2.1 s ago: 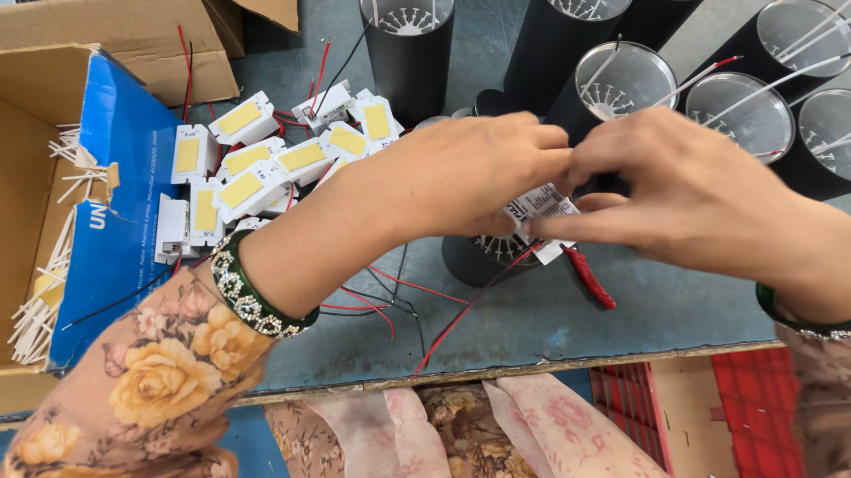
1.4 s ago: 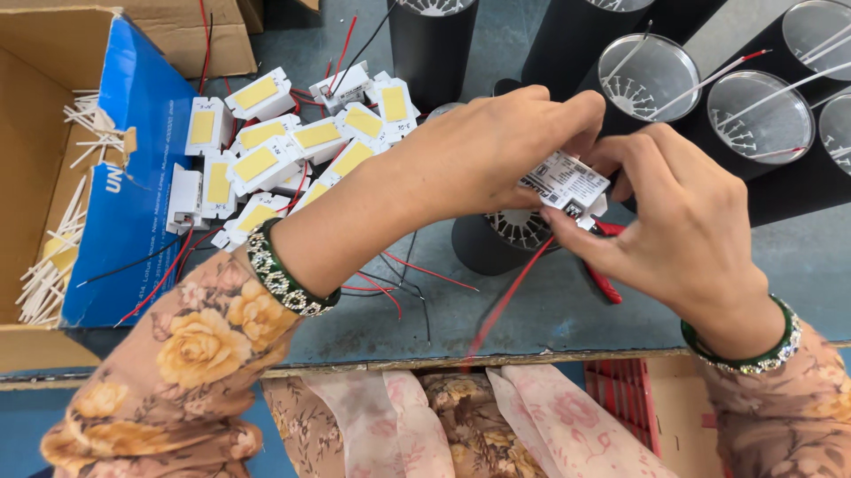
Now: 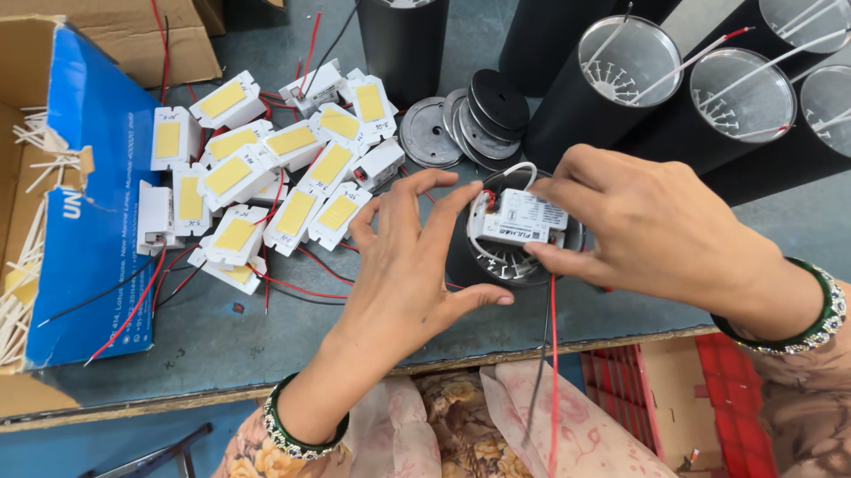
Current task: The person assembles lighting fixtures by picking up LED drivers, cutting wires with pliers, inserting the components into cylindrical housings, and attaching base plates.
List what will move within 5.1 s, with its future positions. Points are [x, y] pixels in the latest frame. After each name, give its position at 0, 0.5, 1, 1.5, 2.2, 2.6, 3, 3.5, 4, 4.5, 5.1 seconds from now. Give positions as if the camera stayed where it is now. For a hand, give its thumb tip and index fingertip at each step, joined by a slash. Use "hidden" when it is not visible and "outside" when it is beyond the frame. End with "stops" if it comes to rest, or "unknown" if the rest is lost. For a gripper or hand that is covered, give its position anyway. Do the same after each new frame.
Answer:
white LED driver with label and wires: [524, 219] [515, 226] [517, 231] [515, 232] [517, 232] [497, 229] [493, 229] [495, 227] [493, 227] [491, 225] [482, 233]
black cylindrical housing: [505, 239] [504, 243] [505, 245] [503, 244] [517, 237] [503, 233] [506, 232] [508, 230] [507, 229] [503, 228] [480, 238]
red-handled cutting pliers: hidden hidden hidden hidden [596, 258] [781, 205] [585, 209] [605, 192] [634, 184] [725, 197] [637, 228]
left hand: [507, 305]/[473, 185] [492, 311]/[472, 184] [488, 312]/[473, 188] [490, 310]/[467, 191] [526, 303]/[510, 206] [531, 293]/[477, 241] [538, 289]/[462, 216] [539, 283]/[462, 216] [539, 283]/[459, 221] [533, 282]/[456, 218] [460, 150]/[430, 104]
right hand: [533, 250]/[540, 193] [527, 264]/[526, 204] [529, 268]/[535, 215] [536, 270]/[543, 222] [578, 254]/[586, 214] [753, 189]/[737, 194] [654, 188]/[629, 185] [610, 181]/[605, 174] [644, 170]/[642, 165] [683, 177]/[676, 173] [628, 198]/[621, 191]

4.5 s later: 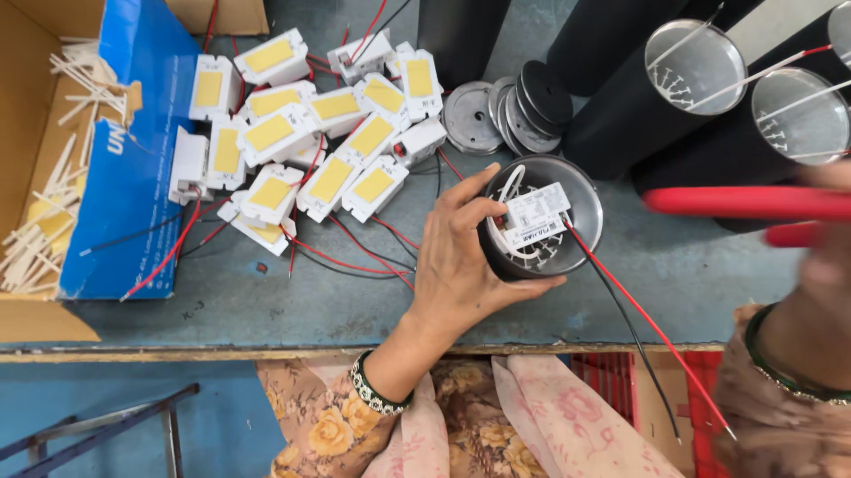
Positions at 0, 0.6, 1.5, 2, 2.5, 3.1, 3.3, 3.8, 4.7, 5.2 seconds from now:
black cylindrical housing: [536, 222] [512, 231] stops
red-handled cutting pliers: [785, 212] [663, 239] [669, 242] stops
round black base plate: [545, 93] [545, 93] [551, 80] [354, 175] [348, 223] [342, 240] [342, 239] [407, 253] [455, 270] [544, 240]
left hand: [557, 280]/[495, 205] [501, 139]/[474, 89] [555, 117]/[536, 53] [376, 227]/[335, 143] [361, 277]/[329, 199] [351, 295]/[320, 218] [353, 294]/[320, 217] [372, 297]/[402, 186] [462, 335]/[432, 183] [541, 315]/[496, 168]
right hand: [740, 188]/[729, 185] [657, 209]/[650, 201] [570, 256]/[581, 237] [535, 204]/[525, 180] [524, 220]/[516, 200] [547, 283]/[532, 263] [537, 299]/[542, 275] [552, 219]/[545, 194] [520, 258]/[530, 267] [560, 243]/[573, 225]

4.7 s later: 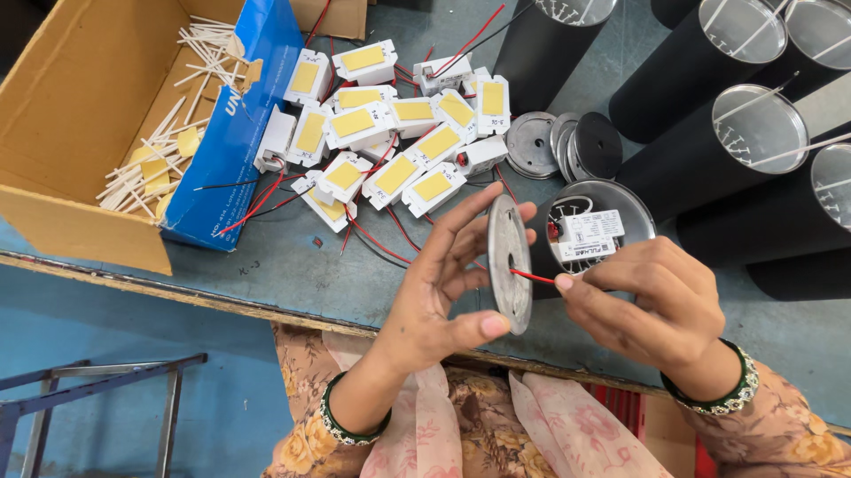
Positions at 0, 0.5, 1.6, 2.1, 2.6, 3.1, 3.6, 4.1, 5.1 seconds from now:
black cylindrical housing: [585, 239] [585, 239] [576, 242] [580, 243] [583, 245] [600, 265] [588, 250] [583, 252] [579, 245]
round black base plate: [509, 266] [589, 254] [560, 235] [565, 237] [569, 241] [605, 263] [589, 243] [588, 244] [536, 242]
left hand: [502, 330]/[492, 191] [575, 332]/[564, 181] [539, 298]/[583, 172] [557, 305]/[586, 197] [574, 298]/[589, 203] [610, 324]/[643, 204] [600, 291]/[631, 212] [601, 303]/[635, 226] [553, 289]/[581, 215]
right hand: [561, 276]/[571, 284] [603, 269]/[620, 252] [588, 284]/[608, 256] [586, 299]/[632, 235] [564, 304]/[611, 246] [566, 314]/[609, 245] [592, 290]/[633, 236] [583, 301]/[608, 249] [539, 316]/[549, 305]

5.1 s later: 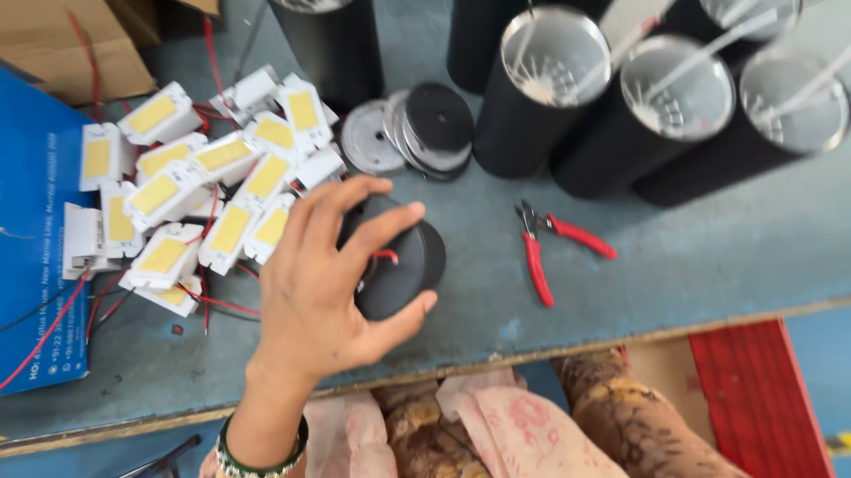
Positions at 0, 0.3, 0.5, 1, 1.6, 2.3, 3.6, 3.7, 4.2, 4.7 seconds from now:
black cylindrical housing: [399, 258] [398, 263] [397, 263] [390, 256] [390, 251] [388, 248] [322, 272] [310, 280] [397, 289] [422, 285]
round black base plate: [380, 258] [380, 268] [375, 266] [360, 246] [357, 237] [356, 227] [236, 285] [208, 295] [284, 314] [313, 293]
left hand: [421, 295]/[411, 215] [418, 305]/[407, 221] [416, 299]/[404, 218] [409, 279]/[402, 203] [399, 273]/[393, 195] [401, 264]/[389, 193] [305, 295]/[246, 223] [260, 300]/[210, 229] [307, 344]/[294, 253] [307, 310]/[311, 243]
right hand: [492, 282]/[499, 267] [508, 263]/[519, 244] [519, 266]/[533, 245] [657, 309]/[716, 300] [643, 322]/[719, 313] [630, 346]/[701, 330] [508, 332]/[498, 300] [520, 384]/[493, 358] [475, 281]/[458, 209] [492, 304]/[504, 213]

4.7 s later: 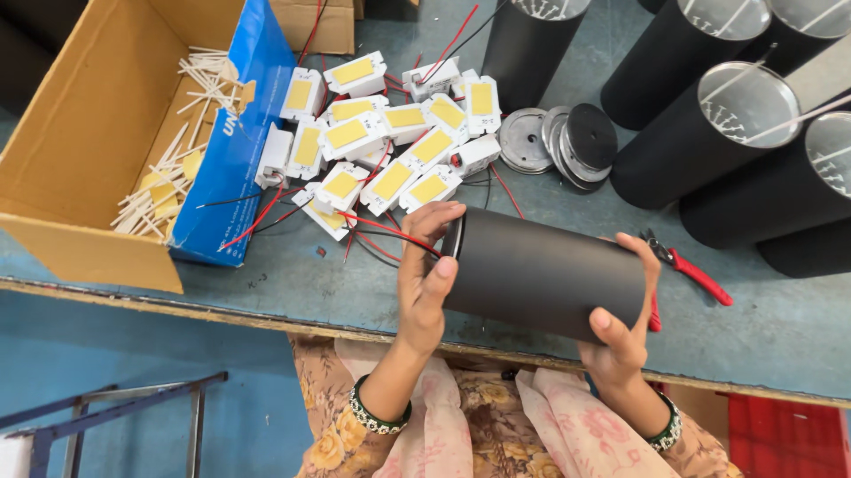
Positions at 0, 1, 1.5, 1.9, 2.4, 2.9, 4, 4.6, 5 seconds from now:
black cylindrical housing: [543, 276] [553, 295] [540, 297] [555, 286] [535, 321] [547, 307] [563, 309] [544, 309] [559, 283]
round black base plate: [451, 252] [452, 271] [468, 292] [454, 271] [429, 288] [434, 283] hidden hidden [440, 284]
left hand: [449, 263]/[456, 211] [454, 290]/[466, 232] [499, 336]/[496, 256] [447, 292]/[458, 224] [413, 271]/[447, 241] [421, 295]/[437, 244] [417, 272]/[453, 234] [410, 278]/[441, 235] [452, 325]/[448, 237]
right hand: [601, 313]/[624, 237] [607, 342]/[631, 261] [620, 293]/[578, 260] [621, 318]/[622, 246] [562, 390]/[616, 327] [589, 362]/[639, 266] [583, 374]/[653, 302] [579, 376]/[635, 283] [643, 306]/[622, 230]

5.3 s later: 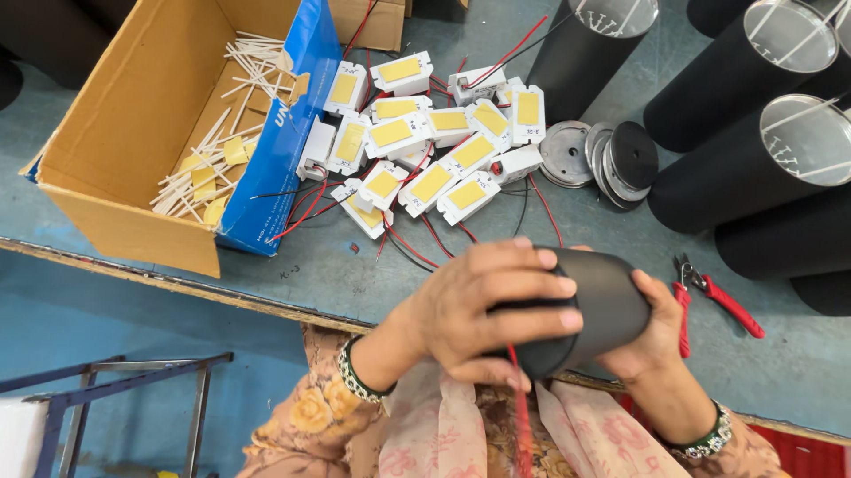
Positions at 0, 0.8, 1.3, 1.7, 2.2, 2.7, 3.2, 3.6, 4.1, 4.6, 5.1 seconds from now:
black cylindrical housing: [572, 311] [282, 299] outside outside outside stops
round black base plate: [525, 325] [129, 350] outside outside outside outside outside outside outside hidden hidden
black cylindrical housing: [589, 56] [589, 56] [589, 56] [589, 56] [589, 56] [589, 56] [589, 56] [589, 56] [605, 31] [665, 222] [658, 240]
left hand: [518, 379]/[545, 291] [317, 323]/[241, 283] outside [19, 22]/outside outside [58, 27]/[63, 16] [444, 210]/[437, 206] [463, 299]/[468, 286] [483, 293]/[483, 290] [504, 277]/[499, 270] [482, 212]/[481, 170]
right hand: [645, 274]/[586, 253] [528, 324]/[514, 255] [518, 302]/[514, 285] unknown

